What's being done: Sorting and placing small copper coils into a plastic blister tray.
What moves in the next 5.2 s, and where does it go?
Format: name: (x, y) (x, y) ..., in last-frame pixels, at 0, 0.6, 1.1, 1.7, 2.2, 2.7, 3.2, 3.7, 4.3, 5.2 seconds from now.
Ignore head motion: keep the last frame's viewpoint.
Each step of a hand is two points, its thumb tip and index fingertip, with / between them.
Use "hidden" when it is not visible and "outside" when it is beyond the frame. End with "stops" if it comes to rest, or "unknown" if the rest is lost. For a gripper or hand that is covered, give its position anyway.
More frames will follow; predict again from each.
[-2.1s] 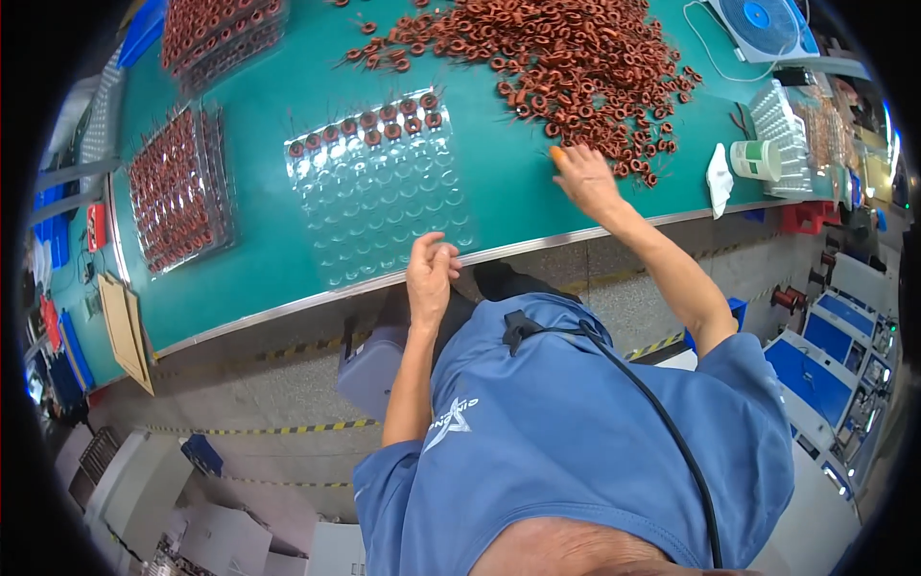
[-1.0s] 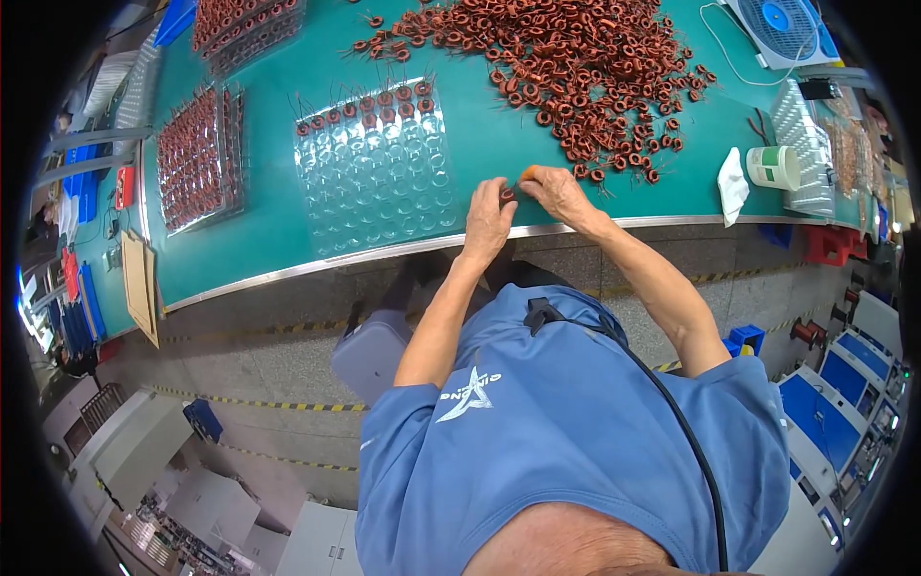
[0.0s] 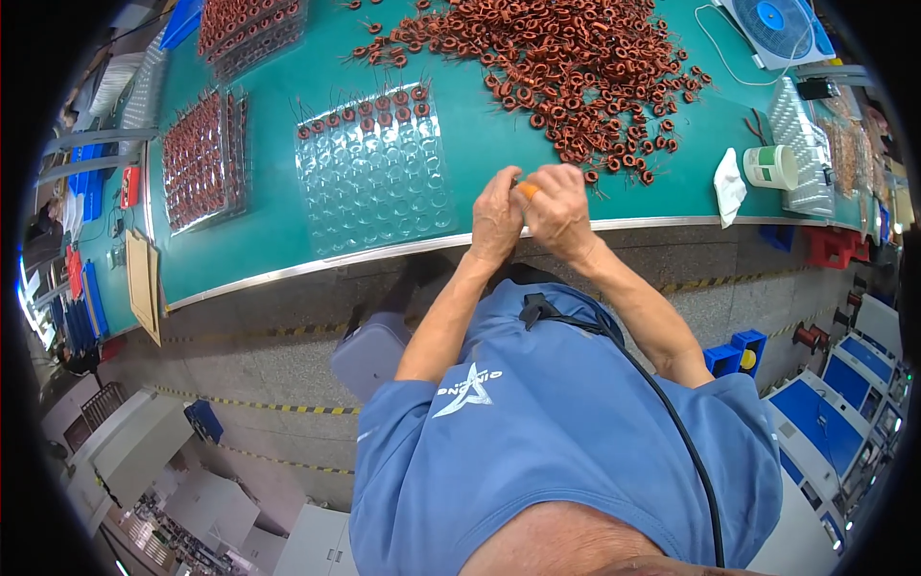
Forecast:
small copper wire coil: (514, 186) (511, 186) (505, 176) (507, 180) (506, 199) (499, 205) (505, 208) (501, 209) (514, 228) (500, 219)
left hand: (518, 182)/(517, 169) (518, 188)/(522, 179) (513, 176)/(517, 172) (517, 185)/(516, 170) (499, 187)/(515, 191) (512, 202)/(511, 196) (517, 208)/(516, 201) (512, 208)/(506, 202) (508, 254)/(513, 241) (503, 217)/(508, 210)
right hand: (525, 188)/(528, 184) (538, 166)/(532, 168) (534, 156)/(529, 157) (535, 166)/(527, 173) (532, 184)/(533, 174) (528, 189)/(536, 186) (536, 189)/(525, 195) (541, 195)/(531, 211) (526, 220)/(532, 232) (517, 210)/(520, 216)

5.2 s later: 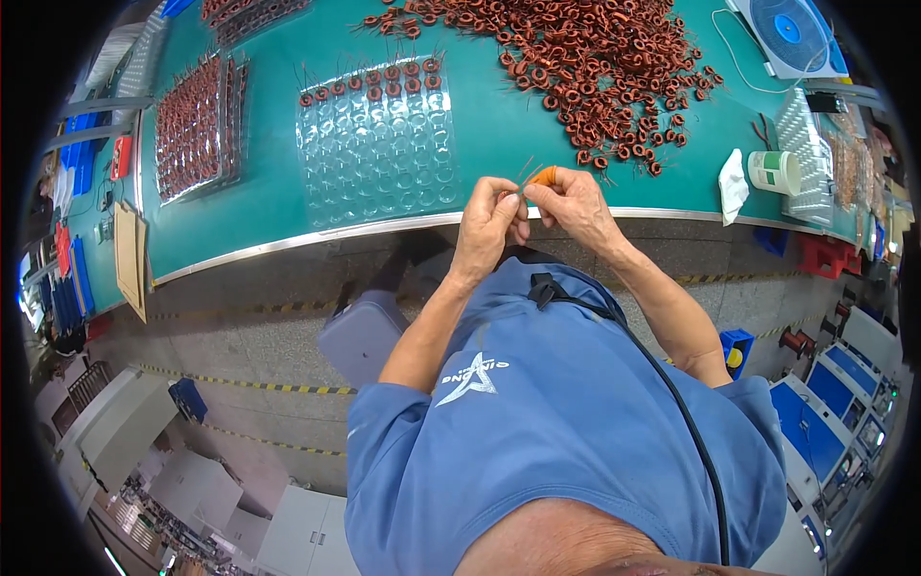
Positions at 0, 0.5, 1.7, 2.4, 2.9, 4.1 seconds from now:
small copper wire coil: (508, 197) (467, 189) (337, 97) (358, 97) stops
small copper wire coil: hidden hidden hidden (565, 62) (602, 80) (547, 129)
left hand: (512, 195)/(517, 189) (473, 183)/(479, 179) (338, 93)/(333, 85) unknown
right hand: (527, 189)/(529, 195) (542, 155)/(532, 163) (530, 81)/(523, 70) (565, 62)/(564, 54) (603, 77)/(602, 68) (558, 107)/(550, 111)

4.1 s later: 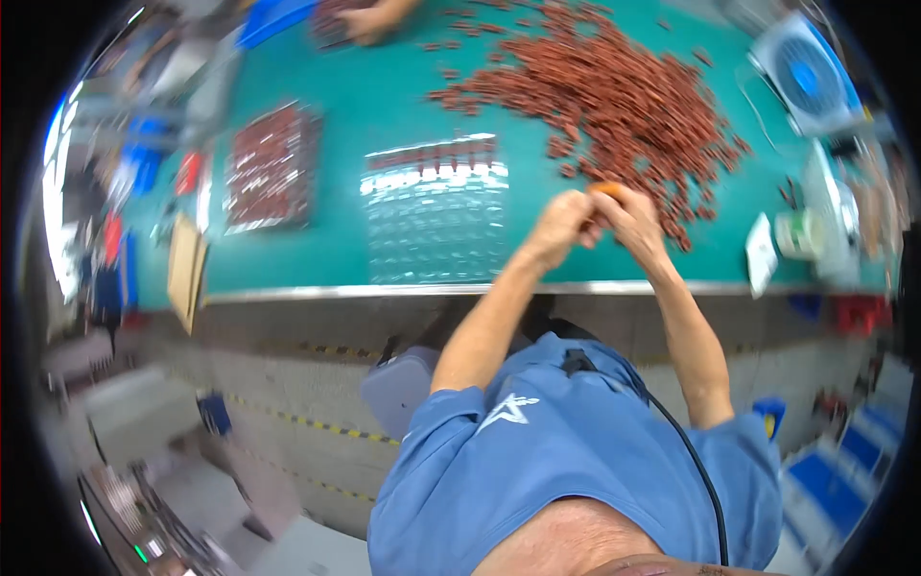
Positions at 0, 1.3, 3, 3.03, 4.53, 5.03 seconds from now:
small copper wire coil: (589, 213) (569, 211) (569, 246) (570, 245) (584, 268) (563, 253)
left hand: (589, 194)/(598, 211) (586, 219)/(587, 210) (580, 244)/(584, 239) (580, 243)/(585, 243) (580, 289)/(579, 263) (568, 251)/(571, 237)
right hand: (599, 193)/(593, 196) (610, 203)/(605, 204) (609, 222)/(603, 223) (611, 224)/(613, 217) (592, 254)/(593, 266) (585, 243)/(585, 249)

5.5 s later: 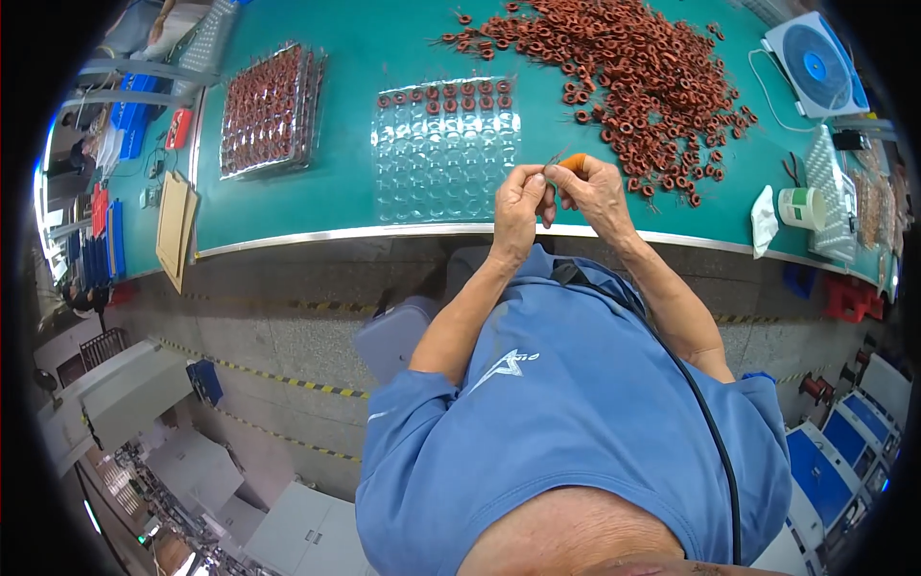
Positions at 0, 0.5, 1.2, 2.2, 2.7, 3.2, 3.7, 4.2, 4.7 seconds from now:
small copper wire coil: (540, 180) (488, 176) (481, 191) (414, 109) stops
small copper wire coil: hidden hidden hidden hidden (599, 107) (642, 105) (624, 181) (610, 176) (601, 168)
left hand: (539, 174)/(553, 176) (490, 174)/(504, 170) (493, 188)/(497, 190) (416, 232)/(414, 221) (445, 242)/(446, 234) (548, 172)/(540, 146) (620, 183)/(625, 179) (614, 186)/(616, 171) (613, 171)/(614, 170)
right hand: (552, 167)/(553, 178) (526, 153)/(518, 163) (521, 160)/(529, 158) (428, 109)/(427, 92) (598, 114)/(600, 105) (649, 104)/(647, 103) (632, 172)/(620, 176) (629, 185)/(633, 180) (629, 162)/(626, 161)

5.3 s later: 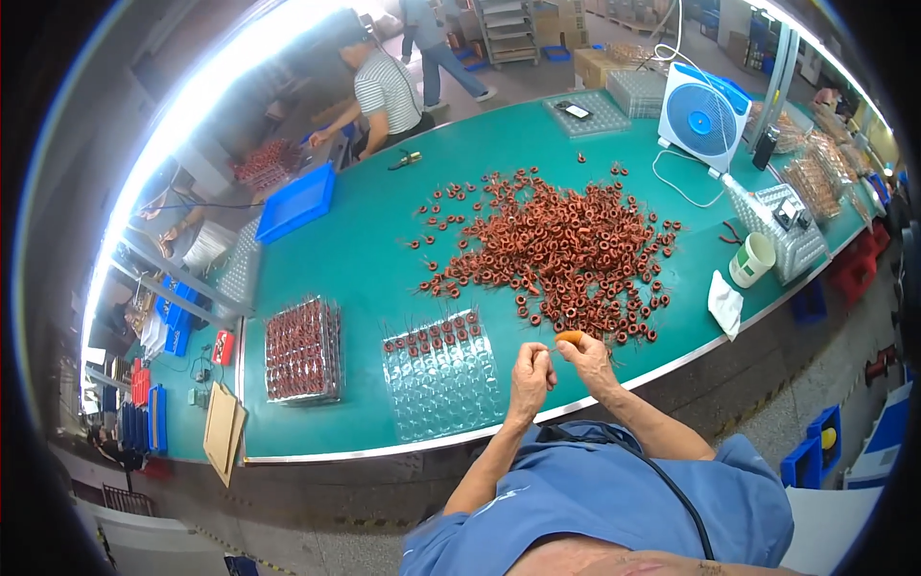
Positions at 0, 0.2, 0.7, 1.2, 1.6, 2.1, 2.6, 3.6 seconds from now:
small copper wire coil: (541, 354) (543, 344) (549, 349) (551, 361) (554, 367) (550, 362) (548, 366) (539, 377)
left hand: (546, 351)/(548, 349) (551, 343)/(553, 334) (550, 351)/(551, 343) (550, 361)/(554, 358) (552, 368)/(555, 362) (557, 358)/(564, 356) (564, 363)/(561, 352) (550, 375)/(552, 368)
right hand: (563, 342)/(558, 342) (562, 339)/(556, 349) (563, 340)/(563, 350) (563, 348)/(561, 358) (566, 357)/(561, 360) (570, 351)/(573, 345) (572, 351)/(573, 360) (564, 365)/(567, 371)

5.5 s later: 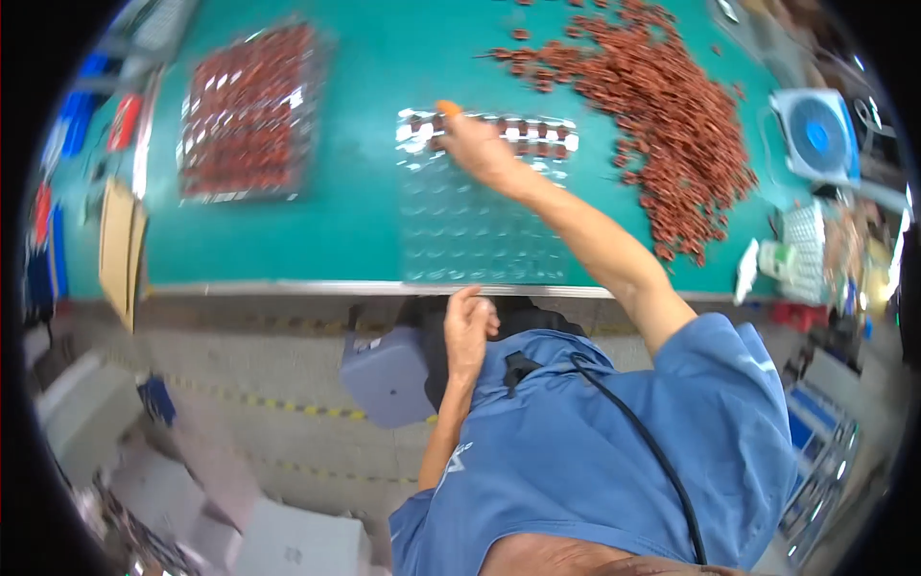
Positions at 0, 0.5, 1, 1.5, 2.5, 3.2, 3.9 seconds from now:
small copper wire coil: (439, 141) (451, 145) (465, 148) stops
small copper wire coil: hidden (630, 150) (662, 180) (645, 251) (647, 271) (654, 272) (658, 278)
left hand: (484, 303)/(479, 288) (530, 295)/(528, 281) (601, 210)/(600, 205) (645, 241)/(640, 244) (657, 270)/(653, 264) (660, 272)/(657, 270) (668, 289)/(669, 271)
right hand: (447, 138)/(444, 114) (625, 167)/(626, 160) (664, 190)/(659, 179) (668, 252)/(653, 241) (671, 263)/(661, 259) (685, 275)/(681, 269) (674, 289)/(659, 284)

